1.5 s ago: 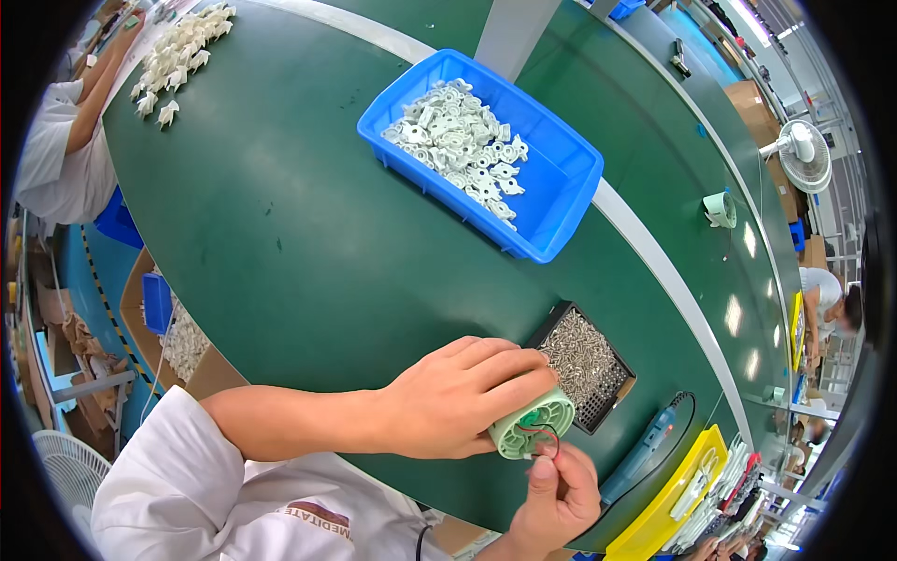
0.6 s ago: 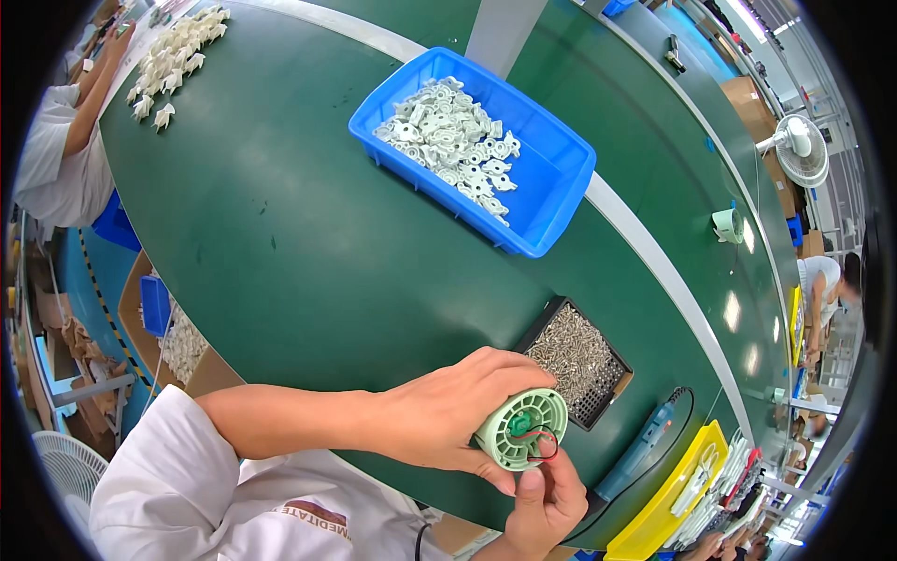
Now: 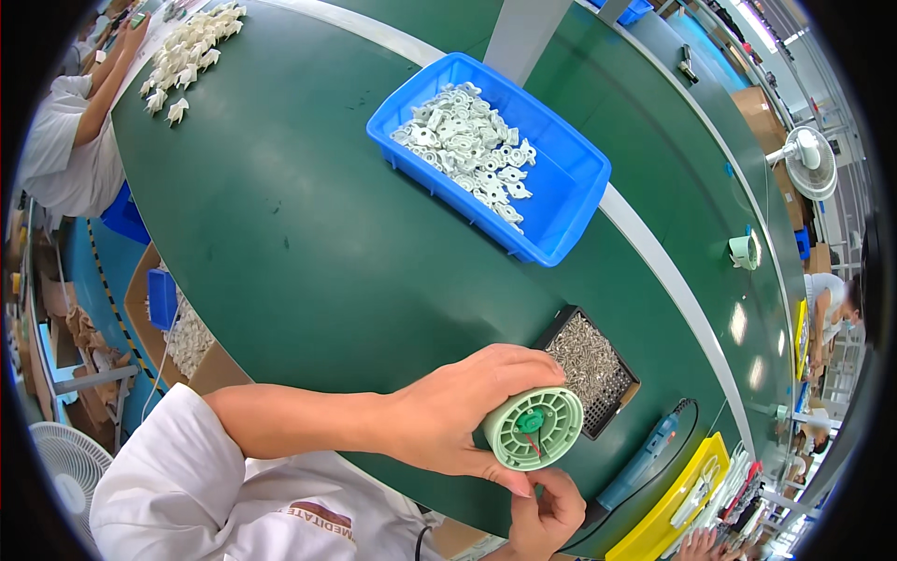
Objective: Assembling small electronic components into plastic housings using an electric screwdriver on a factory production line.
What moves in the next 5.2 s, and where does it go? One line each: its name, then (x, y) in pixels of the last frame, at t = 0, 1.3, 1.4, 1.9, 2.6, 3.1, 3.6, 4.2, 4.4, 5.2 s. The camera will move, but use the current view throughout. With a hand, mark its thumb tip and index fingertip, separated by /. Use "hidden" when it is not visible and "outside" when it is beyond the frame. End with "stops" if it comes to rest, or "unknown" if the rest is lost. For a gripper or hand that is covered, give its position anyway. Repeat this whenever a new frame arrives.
pale green round housing with wires: (534, 426) (522, 448) (522, 448) (518, 450) (528, 468) (517, 452) (523, 452) (524, 454) (518, 450) (527, 453)
small white plastic cover plate: hidden hidden hidden hidden hidden hidden hidden (463, 374) (457, 378) (529, 458)
left hand: (514, 494)/(566, 374) (509, 476)/(558, 425) (509, 475)/(559, 424) (503, 479)/(556, 425) (487, 518)/(570, 428) (530, 214)/(540, 201) (536, 164)/(532, 158) (454, 367)/(471, 339) (442, 383)/(470, 369) (513, 467)/(533, 452)
right hand: (520, 479)/(531, 470) (525, 475)/(535, 466) (525, 474)/(534, 465) (521, 479)/(535, 455) (517, 509)/(587, 453) (484, 470)/(546, 441) (493, 466)/(554, 443) (485, 479)/(563, 446) (480, 474)/(553, 441) (476, 473)/(560, 443)

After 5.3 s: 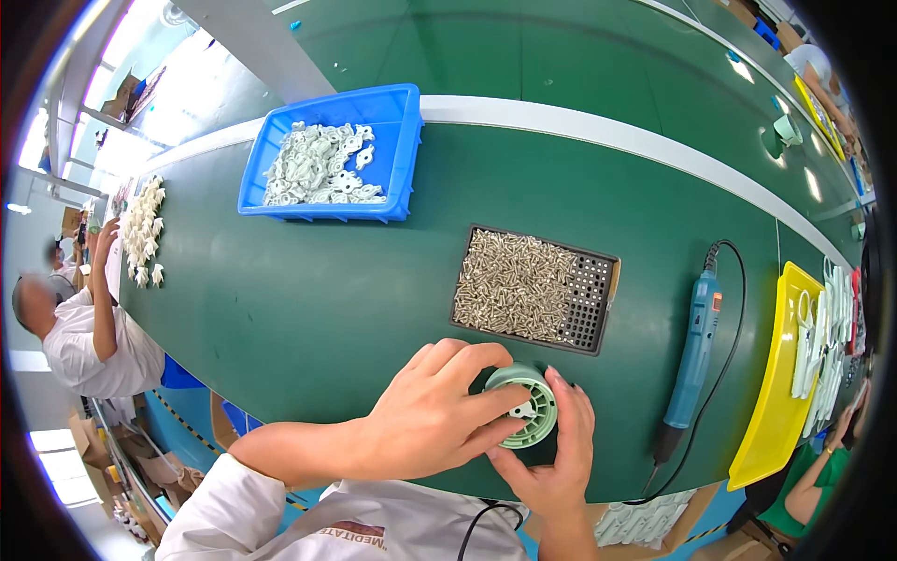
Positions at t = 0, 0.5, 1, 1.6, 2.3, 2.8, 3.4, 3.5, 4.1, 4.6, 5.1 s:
pale green round housing with wires: (523, 404) (519, 408) (520, 406) (524, 409) (529, 406) (529, 407) (530, 407) (529, 406) (538, 410) stops
small white plastic cover plate: (523, 410) (526, 412) (520, 407) (527, 410) (532, 409) (533, 409) (534, 413) (533, 412) (542, 415) stops
teal electric screwdriver: (692, 359) (692, 359) (692, 359) (692, 359) (708, 338) (805, 415) (747, 347) (742, 339) (785, 399) (597, 475) (585, 464)
left hand: (507, 425)/(519, 400) (518, 411)/(520, 365) (500, 420)/(497, 365) (515, 422)/(507, 373) (520, 415)/(510, 374) (522, 416)/(513, 371) (524, 421)/(513, 378) (521, 419)/(513, 378) (525, 422)/(517, 376) (530, 427)/(523, 376) (530, 426)/(536, 369)
right hand: (488, 445)/(558, 379) (489, 443)/(558, 379) (490, 444)/(560, 378) (493, 448)/(563, 382) (687, 360)/(722, 346) unknown

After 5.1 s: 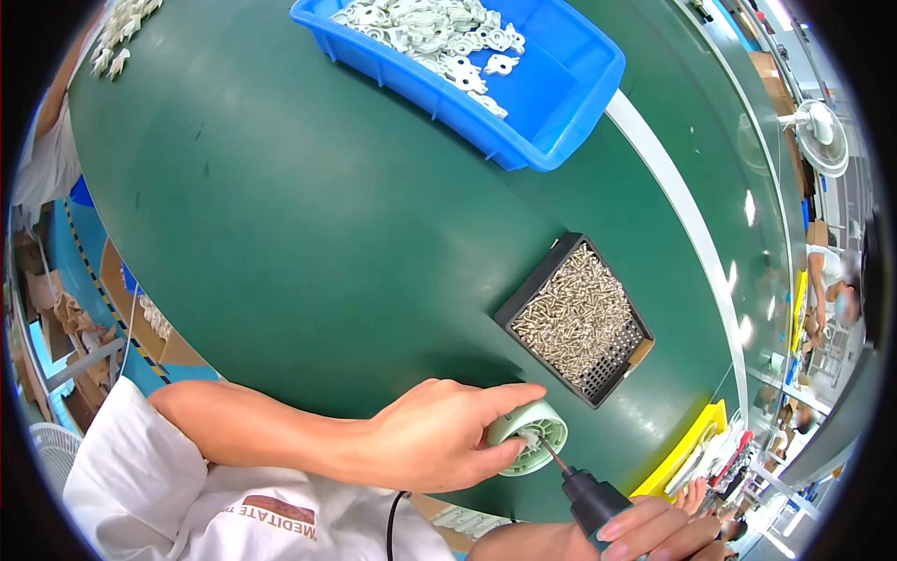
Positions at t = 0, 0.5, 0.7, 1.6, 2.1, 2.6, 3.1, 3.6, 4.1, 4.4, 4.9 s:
pale green round housing with wires: (528, 436) (534, 434) (533, 434) (623, 8) (730, 113) stops
teal electric screwdriver: (612, 526) (618, 519) (629, 530) (676, 374) (671, 361) (674, 372) (676, 384) (678, 395) stops
left hand: (513, 450)/(530, 390) (521, 449)/(536, 388) (520, 451)/(537, 391) (635, 5)/(620, 6) (755, 137)/(741, 100) (502, 506)/(486, 475) (501, 504)/(491, 479) (479, 488)/(479, 478) (430, 486)/(435, 481) (433, 484)/(437, 479) (439, 490)/(441, 486)

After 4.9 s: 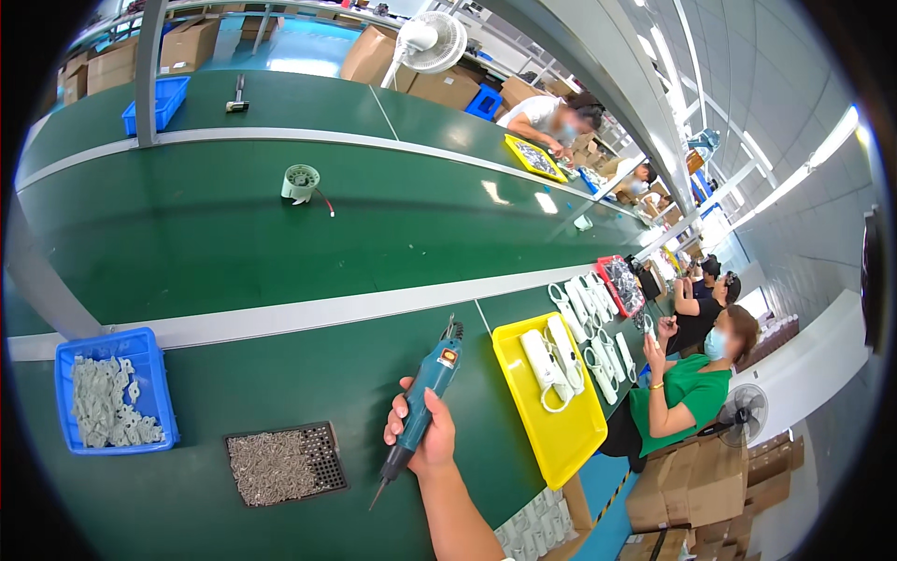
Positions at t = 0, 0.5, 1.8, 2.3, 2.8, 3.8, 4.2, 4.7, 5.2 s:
teal electric screwdriver: (422, 403) (416, 397) (311, 440) (328, 455) (351, 461) (361, 486) (404, 478) (416, 441) (400, 398)
left hand: outside outside outside/(313, 548) outside/(313, 545) outside/(318, 543) outside/(347, 544) outside (319, 558)/(331, 551) (324, 554)/(334, 548)
right hand: (430, 391)/(403, 383) (427, 373)/(404, 369) (330, 440)/(300, 430) (345, 452)/(318, 448) (367, 466)/(336, 454) (364, 477)/(343, 471) (404, 459)/(384, 461) (424, 422)/(405, 427) (404, 377)/(383, 378)

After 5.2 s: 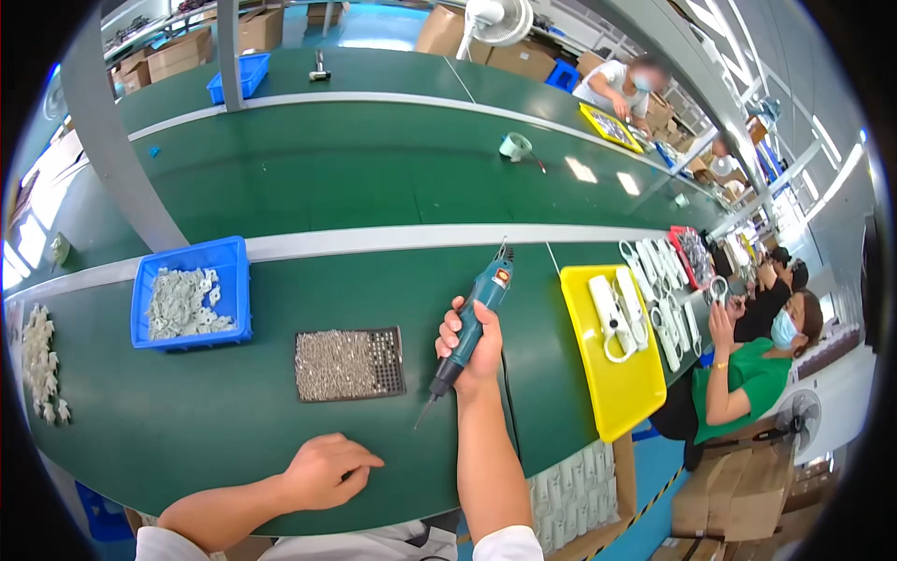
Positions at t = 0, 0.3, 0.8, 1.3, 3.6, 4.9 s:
teal electric screwdriver: (472, 324) (485, 316) (472, 324) (464, 316) (462, 322) (450, 327)
left hand: (364, 471)/(377, 466) (377, 474)/(390, 467) (371, 482)/(384, 479) (361, 477)/(371, 473) (362, 478)/(373, 474) (91, 257)/(82, 242)
right hand: (479, 304)/(459, 304) (491, 302)/(466, 301) (472, 307)/(451, 306) (466, 305)/(445, 303) (461, 309)/(442, 308) (442, 316)/(440, 315)

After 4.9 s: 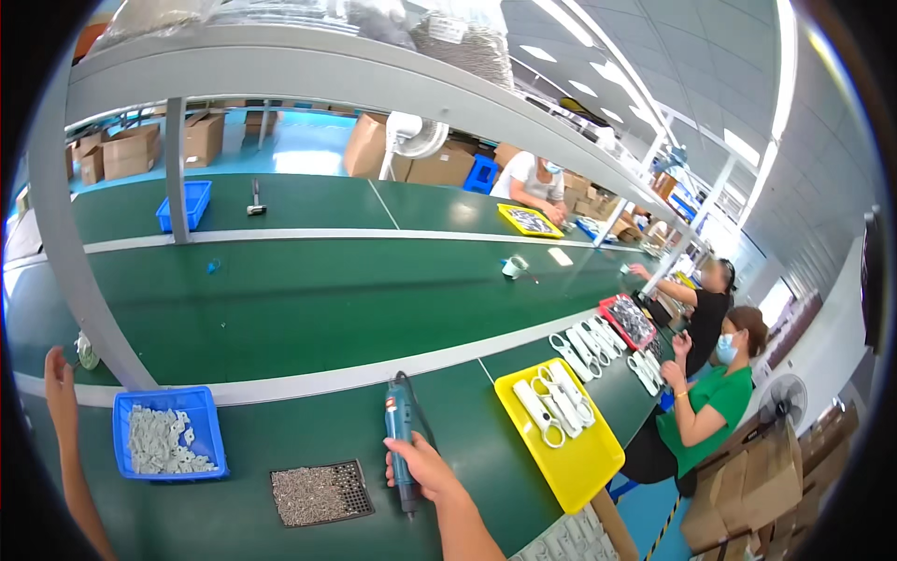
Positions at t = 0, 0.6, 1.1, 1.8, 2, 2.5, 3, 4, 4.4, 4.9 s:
teal electric screwdriver: (401, 446) (419, 454) (426, 464) stops
pale green round housing with wires: (87, 351) (100, 343) (146, 420) outside outside outside outside (355, 560) stops
left hand: (65, 371)/(55, 352) (101, 352)/(88, 323) unknown
right hand: (391, 439)/(390, 437) (416, 474)/(434, 446) (384, 516)/(382, 503) outside/(331, 544) outside/(338, 552) outside outside outside outside outside

